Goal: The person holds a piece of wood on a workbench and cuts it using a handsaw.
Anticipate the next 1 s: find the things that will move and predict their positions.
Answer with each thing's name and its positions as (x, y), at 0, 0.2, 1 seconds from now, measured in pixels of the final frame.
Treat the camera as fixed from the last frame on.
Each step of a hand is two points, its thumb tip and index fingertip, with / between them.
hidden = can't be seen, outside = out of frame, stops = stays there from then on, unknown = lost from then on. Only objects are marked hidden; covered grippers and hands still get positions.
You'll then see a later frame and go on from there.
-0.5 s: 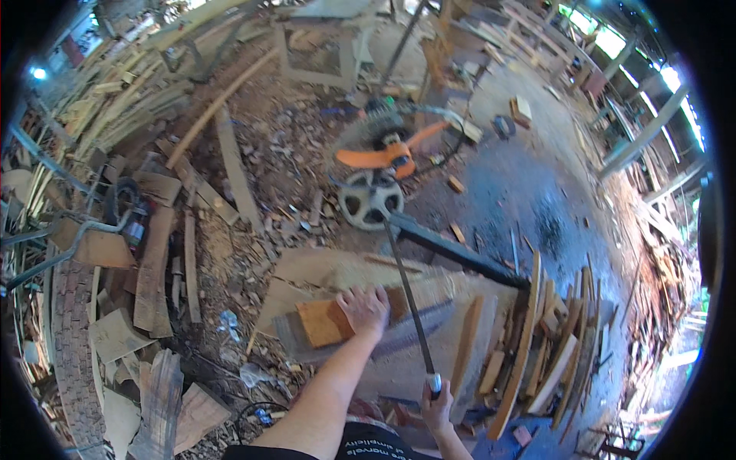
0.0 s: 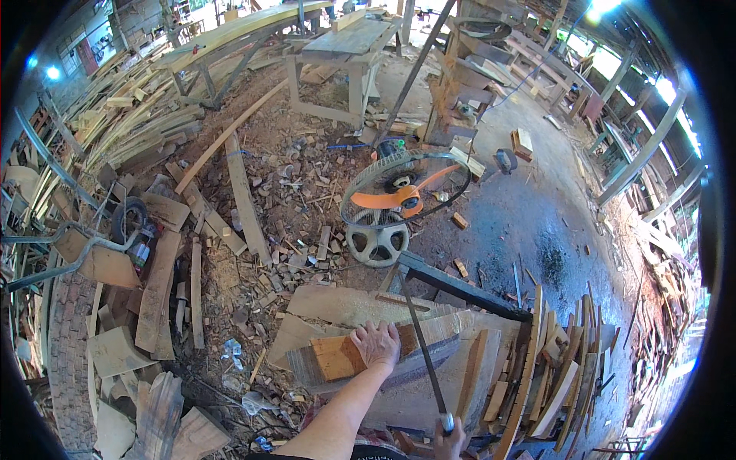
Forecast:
handsaw: (428, 361) (417, 327) (427, 358)
orange-brown wooden plank: (391, 342) (386, 341) (402, 360)
right hand: (438, 420)/(445, 421) (428, 391)/(436, 396) (425, 421)/(432, 426)

